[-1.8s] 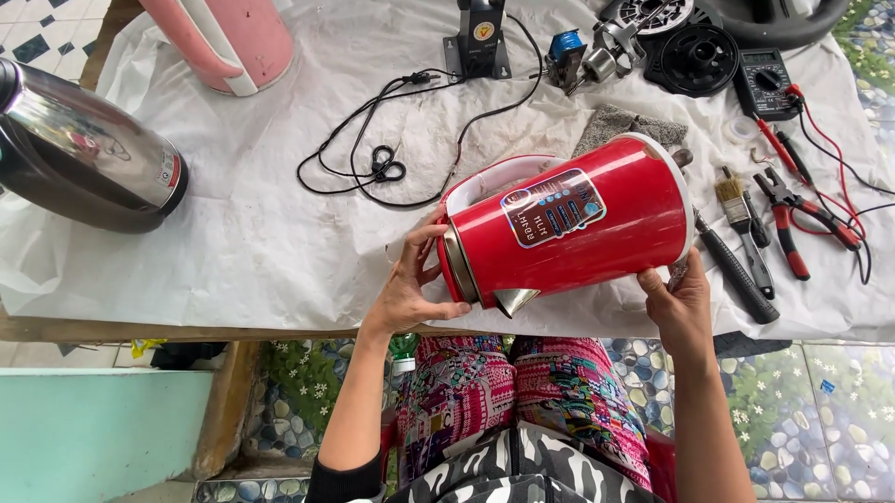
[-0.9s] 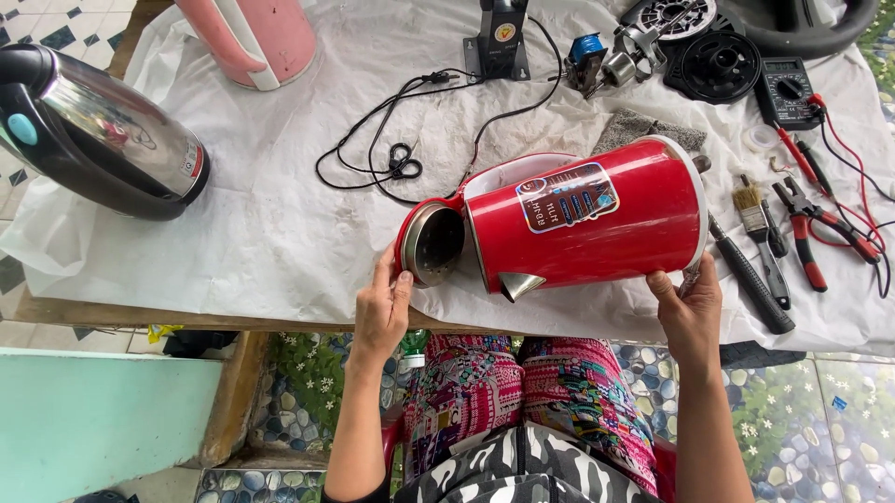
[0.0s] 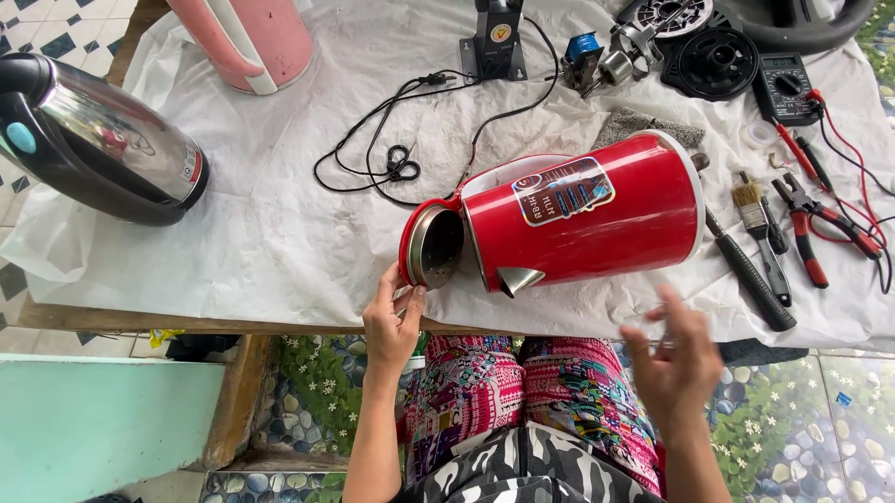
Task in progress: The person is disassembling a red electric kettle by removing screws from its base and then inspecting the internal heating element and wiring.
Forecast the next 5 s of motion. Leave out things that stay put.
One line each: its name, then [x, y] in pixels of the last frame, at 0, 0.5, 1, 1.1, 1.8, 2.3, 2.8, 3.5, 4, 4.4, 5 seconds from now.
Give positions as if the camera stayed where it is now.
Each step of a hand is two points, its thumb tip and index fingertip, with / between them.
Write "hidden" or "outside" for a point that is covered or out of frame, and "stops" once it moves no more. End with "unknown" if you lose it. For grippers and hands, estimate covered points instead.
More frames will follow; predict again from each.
red electric kettle: [580, 212] [579, 210] [575, 211] [576, 213] [581, 209] [582, 216] [575, 210] [571, 217] [549, 232] [569, 231] [585, 223]
small clear tester screwdriver: [657, 342] [642, 286] stops
left hand: [422, 289]/[404, 261] [412, 279]/[411, 263] [421, 283]/[411, 260] [421, 282]/[411, 255] [425, 258]/[417, 235] [431, 261]/[423, 243] [413, 258]/[419, 234] [435, 263]/[431, 248] [432, 277]/[425, 258] [447, 279]/[444, 264] [472, 290]/[455, 264]
right hand: [623, 327]/[660, 293] [627, 294]/[629, 271] [633, 289]/[640, 274] [603, 301]/[613, 287] [433, 229]/[417, 223] [433, 236]/[419, 235] [434, 300]/[416, 217] [472, 290]/[438, 227] [464, 289]/[452, 267] [471, 291]/[461, 278] [468, 280]/[468, 268]

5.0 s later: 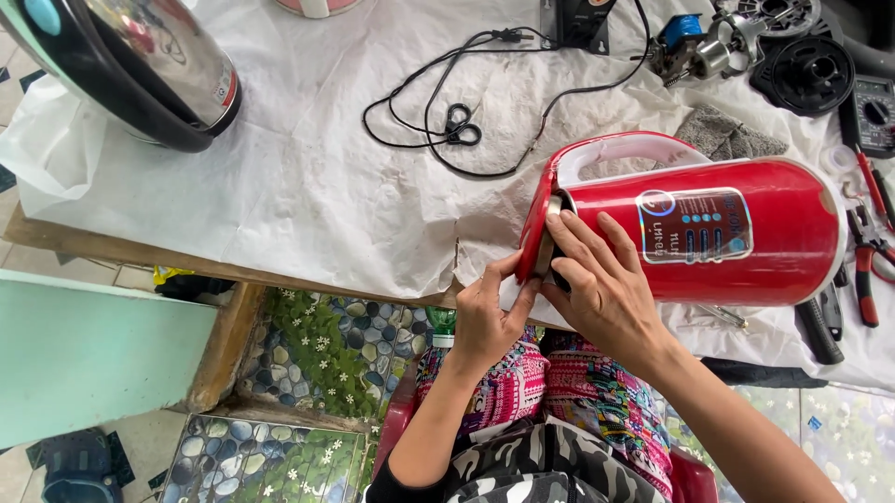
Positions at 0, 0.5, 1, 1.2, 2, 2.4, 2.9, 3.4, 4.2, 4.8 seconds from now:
red electric kettle: [695, 233] [691, 218] [683, 200] [680, 202] [667, 226] [682, 228] [691, 230] [711, 227] [743, 181] [747, 186]
left hand: [539, 283]/[525, 252] [530, 262]/[519, 232] [518, 235]/[512, 205] [519, 230]/[515, 201] [536, 263]/[529, 231] [544, 273]/[533, 240] [565, 288]/[535, 200] [543, 272]/[548, 193] [488, 209]/[537, 192] [489, 226]/[541, 213]
right hand: [539, 272]/[554, 262] [532, 270]/[536, 211] [539, 258]/[537, 179] [548, 254]/[543, 173] [534, 265]/[560, 204] [547, 269]/[564, 205] [548, 286]/[569, 239] [556, 282]/[571, 244] [634, 231]/[645, 195] [617, 278]/[665, 211]

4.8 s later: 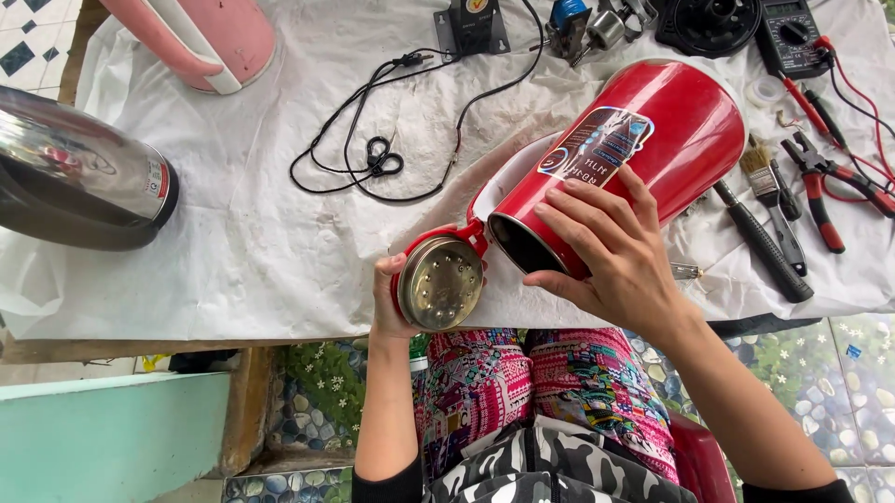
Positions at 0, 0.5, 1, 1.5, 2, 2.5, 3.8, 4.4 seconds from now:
red electric kettle: [622, 165] [615, 173] [610, 171] [612, 175] [618, 179] [616, 175] [613, 174] [629, 189]
left hand: [403, 256]/[457, 230] [412, 259]/[447, 219] [415, 262]/[447, 217] [416, 271]/[447, 230] [428, 275]/[453, 226] [426, 267]/[454, 222] [442, 259]/[463, 218] [459, 292]/[474, 231]
right hand: [519, 282]/[542, 210] [435, 350]/[440, 244] [443, 334]/[434, 234] [445, 334]/[442, 233] [454, 343]/[445, 247] [464, 342]/[463, 231] [465, 338]/[470, 229] [479, 348]/[485, 243]

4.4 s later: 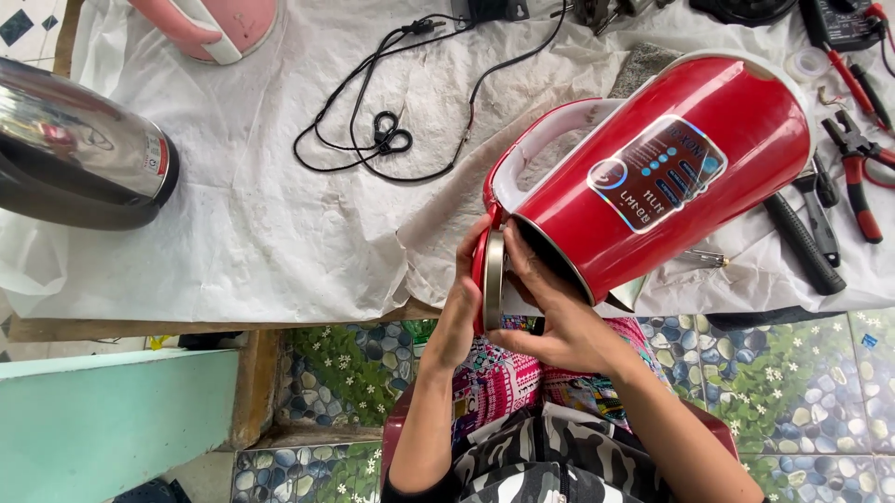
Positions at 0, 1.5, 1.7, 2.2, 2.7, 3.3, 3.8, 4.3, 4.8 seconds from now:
red electric kettle: [660, 175] [666, 187] [662, 178] [650, 169] [666, 178] [670, 177] [665, 174] [677, 181] [672, 191]
left hand: [471, 285]/[487, 217] [496, 298]/[460, 262] [487, 302]/[459, 259] [470, 295]/[462, 261] [476, 291]/[480, 252] [493, 305]/[485, 247] [478, 308]/[469, 265] [469, 314]/[475, 270] [459, 309]/[471, 267]
right hand: [490, 341]/[499, 231] [479, 352]/[502, 276] [487, 353]/[512, 275] [491, 308]/[489, 267] [490, 304]/[496, 283] [487, 295]/[495, 277] [485, 295]/[493, 269] [490, 310]/[501, 250] [478, 324]/[488, 244]

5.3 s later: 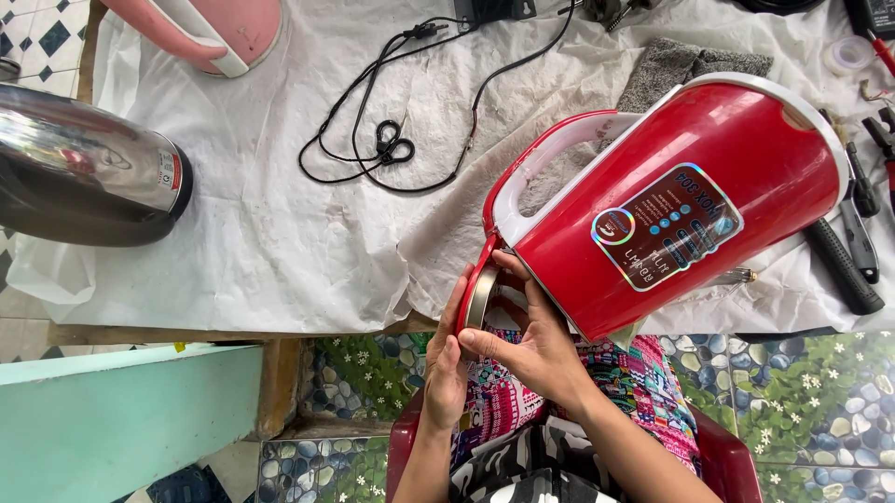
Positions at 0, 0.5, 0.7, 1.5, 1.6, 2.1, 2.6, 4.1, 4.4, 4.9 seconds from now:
red electric kettle: [675, 207] [657, 184] [660, 188] [660, 192] [659, 188] [637, 172] [602, 166] [566, 162] [553, 166] [567, 166]
left hand: [453, 335]/[462, 280] [466, 342]/[454, 298] [470, 345]/[457, 302] [438, 333]/[438, 298] [449, 337]/[440, 298] [431, 296]/[423, 265] [420, 240]/[406, 207] [403, 241]/[402, 215] [399, 245]/[392, 220] [412, 247]/[394, 225]
right hand: [465, 334]/[488, 257] [470, 307]/[479, 252] [471, 309]/[475, 259] [451, 313]/[468, 254] [452, 309]/[469, 251] [449, 342]/[442, 275] [420, 238]/[413, 220] [443, 223]/[402, 203] [435, 217]/[398, 207] [452, 210]/[418, 202]

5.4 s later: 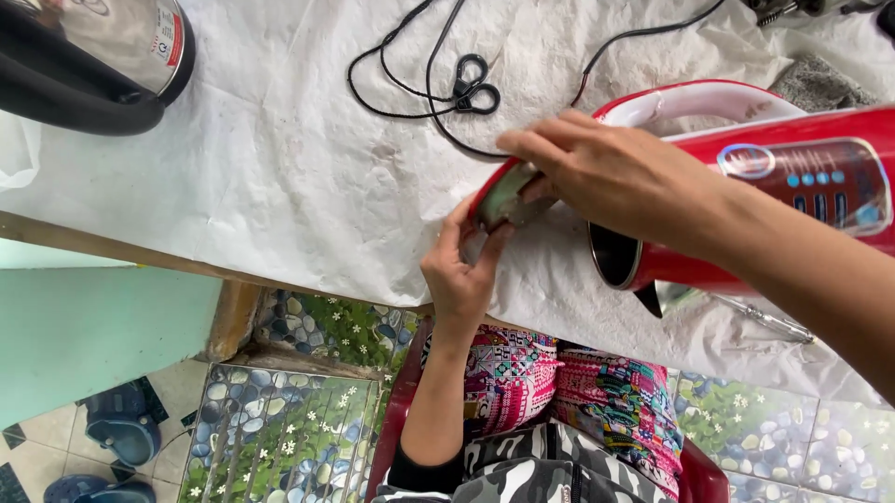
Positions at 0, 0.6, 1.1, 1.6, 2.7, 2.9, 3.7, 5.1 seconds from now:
red electric kettle: [776, 203] [823, 194] [838, 214] [809, 234] [808, 233] [808, 234] [816, 243] [845, 240]
left hand: [505, 227]/[476, 192] [520, 203]/[486, 155] [567, 168]/[556, 157] [565, 188]/[562, 169] [557, 192]/[563, 162] [559, 198]/[563, 172] [532, 232]/[515, 193] [501, 249]/[494, 202]
right hand: [544, 175]/[504, 132] [679, 267]/[690, 177] [668, 295]/[693, 222] [655, 316]/[694, 260] [550, 214]/[552, 153] [544, 210]/[549, 167] [543, 214]/[553, 183] [556, 215]/[564, 126]

